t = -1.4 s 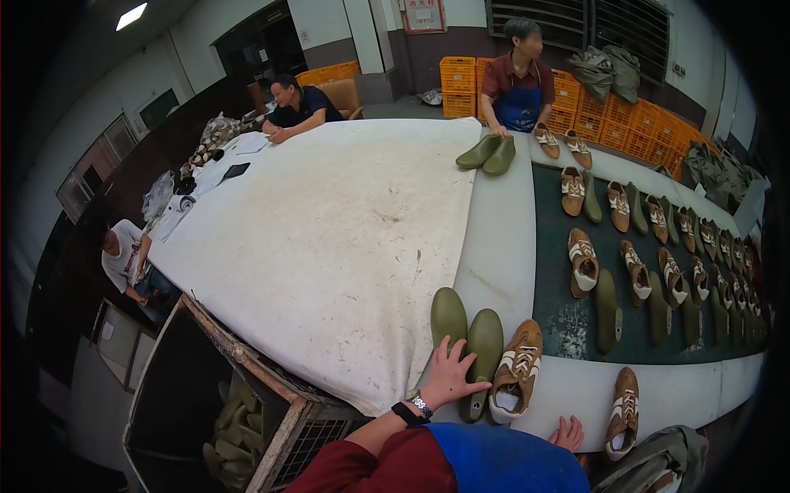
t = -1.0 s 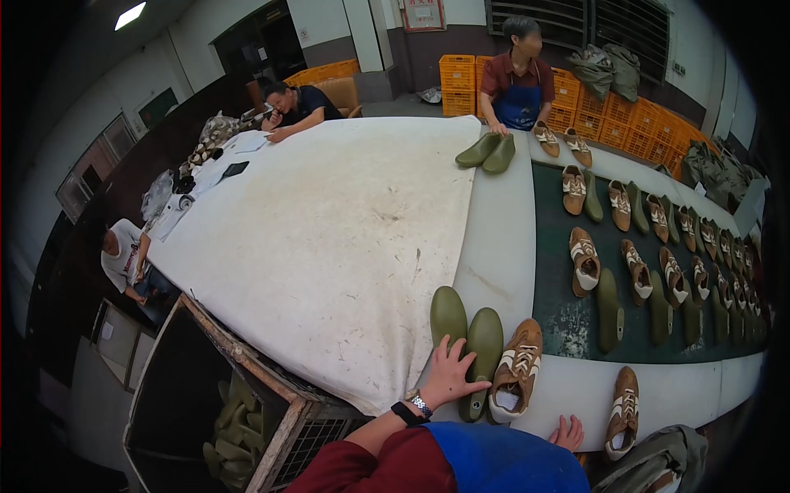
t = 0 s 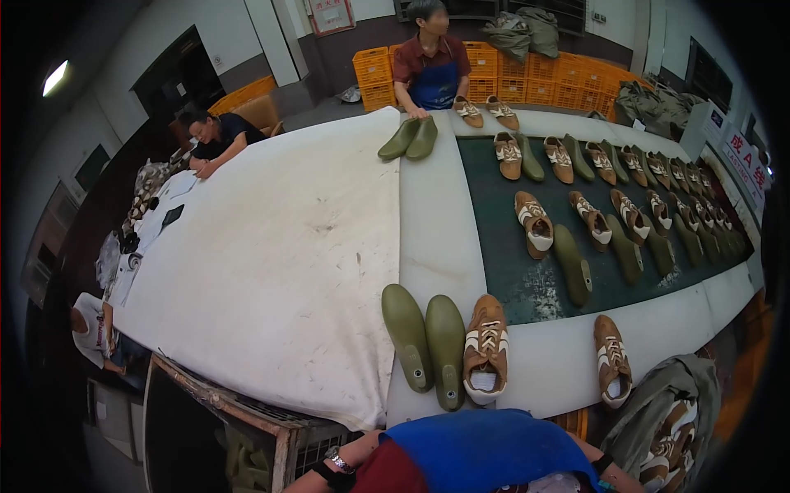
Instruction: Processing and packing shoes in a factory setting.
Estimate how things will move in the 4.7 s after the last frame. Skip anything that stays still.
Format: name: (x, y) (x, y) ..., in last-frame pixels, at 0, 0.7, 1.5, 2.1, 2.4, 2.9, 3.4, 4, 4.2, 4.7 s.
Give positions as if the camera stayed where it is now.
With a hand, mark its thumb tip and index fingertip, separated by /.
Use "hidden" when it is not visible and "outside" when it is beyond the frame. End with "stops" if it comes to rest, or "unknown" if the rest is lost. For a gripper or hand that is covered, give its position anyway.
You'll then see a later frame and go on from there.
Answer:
green plastic shoe last: (446, 349) (446, 349) (446, 349) (446, 349) (446, 349) (451, 346) (464, 348) (515, 271) (516, 271) (521, 264)
tan and white sneaker: (485, 350) (485, 350) (485, 350) (493, 349) (505, 339) (509, 330) (509, 330) (509, 330) (509, 330) (502, 332)
left hand: (396, 442)/(401, 441) (402, 450)/(402, 447) (418, 328)/(424, 314) (434, 359)/(436, 337) (454, 375)/(443, 342) (440, 373)/(438, 346) (429, 358)/(435, 337) (435, 370)/(438, 348) stops
right hand: (546, 452)/(543, 436) (545, 465)/(541, 457) (512, 403)/(507, 390) (504, 390)/(505, 383) (511, 386)/(519, 377) (442, 398)/(445, 371) (485, 349)/(478, 325) (522, 288)/(519, 266) (521, 290)/(522, 264) (513, 382)/(516, 365)

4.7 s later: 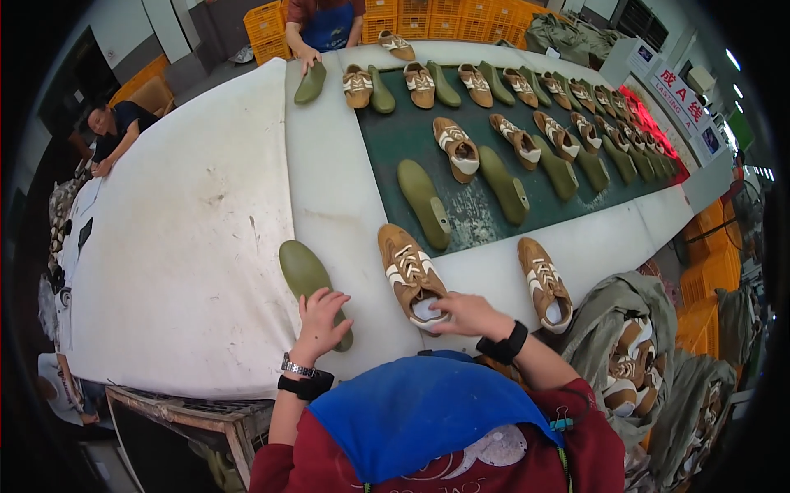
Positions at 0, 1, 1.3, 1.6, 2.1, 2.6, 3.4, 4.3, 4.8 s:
tan and white sneaker: (412, 277) (394, 152) stops
tan and white sneaker: (544, 285) (544, 285) (544, 285) (544, 285) (544, 285) (544, 285) (544, 285) (540, 284) (482, 277)
left hand: (349, 324)/(347, 301) (353, 326)/(349, 302) (347, 324)/(345, 301) (335, 319)/(334, 295) (322, 303)/(319, 288) (312, 288)/(306, 286) (321, 289)/(316, 285) (333, 299)/(332, 291) (334, 302)/(329, 297)
right hand: (437, 326)/(437, 308) (413, 210)/(407, 203) (463, 315)/(458, 299) (476, 345)/(481, 319) (463, 343)/(471, 315) (465, 345)/(458, 328) (470, 346)/(463, 323) (525, 318)/(526, 317) (504, 302)/(507, 296)

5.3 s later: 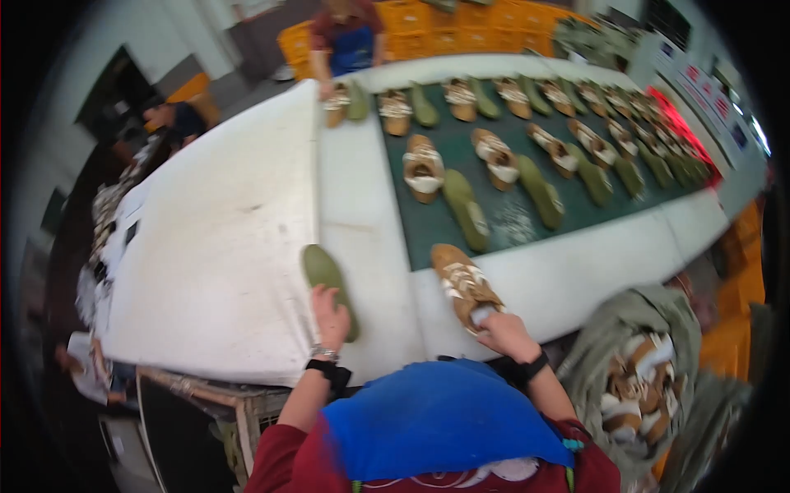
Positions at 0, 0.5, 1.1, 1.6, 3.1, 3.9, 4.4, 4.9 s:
green plastic shoe last: (327, 283) (327, 283) (327, 283) (327, 283) (327, 283) (327, 283) (327, 283) (348, 302)
tan and white sneaker: (467, 287) (380, 323) (319, 379) (320, 377) (387, 261) (394, 302) (306, 282) (286, 314)
left hand: (340, 307)/(337, 292) (331, 307)/(325, 289) (268, 385)/(278, 381) (267, 373)/(276, 370) (322, 338)/(320, 326) (372, 326)/(369, 309) (296, 307)/(329, 292) (272, 313)/(294, 300)
right hand: (480, 338)/(483, 331) (455, 330)/(445, 326) (386, 360)/(360, 339) (388, 373)/(360, 340) (425, 306)/(431, 282) (415, 346)/(419, 335) (340, 339)/(339, 325) (347, 341)/(339, 311)

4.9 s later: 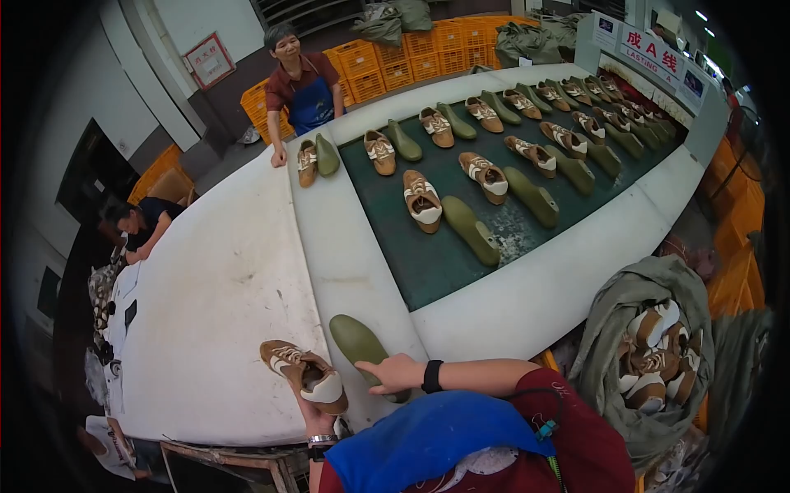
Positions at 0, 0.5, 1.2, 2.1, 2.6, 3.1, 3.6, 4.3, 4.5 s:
green plastic shoe last: (364, 351) (374, 292) (404, 259) stops
tan and white sneaker: (304, 375) (312, 366) (340, 358) (380, 340) (388, 344) (434, 300) (368, 250) (361, 228) (361, 228)
left hand: (289, 377)/(308, 360) (299, 374)/(324, 359) (332, 367)/(351, 361) (369, 350)/(389, 348) (387, 350)/(393, 360) (365, 380)/(341, 358) stops
right hand: (372, 390)/(357, 362) (397, 313)/(395, 288) (418, 286)/(422, 266) (418, 328)/(407, 326) (419, 368)/(415, 370) (406, 347)/(407, 337) (381, 273)/(390, 280) (394, 297)/(385, 293) (434, 339)/(425, 333)

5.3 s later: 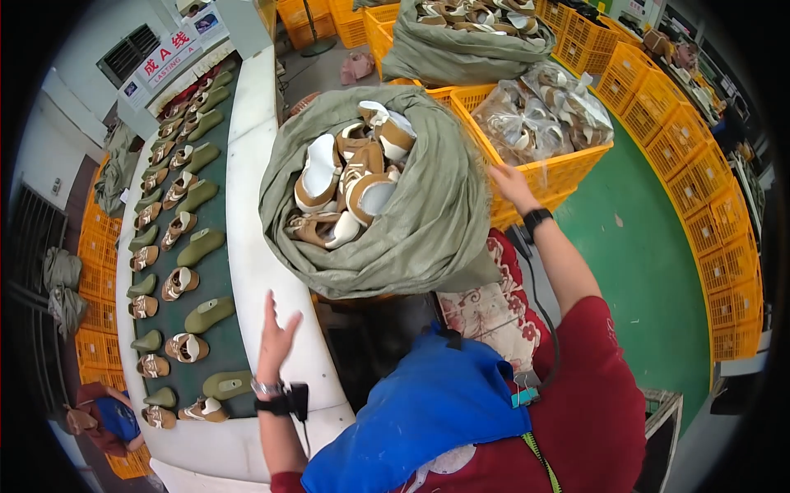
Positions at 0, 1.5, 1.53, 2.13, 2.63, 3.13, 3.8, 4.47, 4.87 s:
grey-green woven sack of sneakers: (374, 191) (375, 203) (374, 203) (383, 201) (402, 195) (385, 197) (387, 199) (449, 94) (608, 74)
left hand: (301, 317)/(270, 291) (290, 263)/(296, 259) (297, 260)/(303, 256) (320, 267)/(305, 269) (390, 281)/(352, 301) (358, 305)/(348, 299) (407, 270)/(389, 277) (389, 304)/(368, 308) (571, 135)/(543, 125)
right hand: (490, 172)/(493, 174) (527, 329)/(526, 331) (533, 324)/(531, 324) (595, 335)/(593, 339) (623, 294)/(620, 296) (630, 216)/(626, 217) (409, 111)/(409, 96) (487, 17)/(476, 13) (673, 76)/(655, 63)

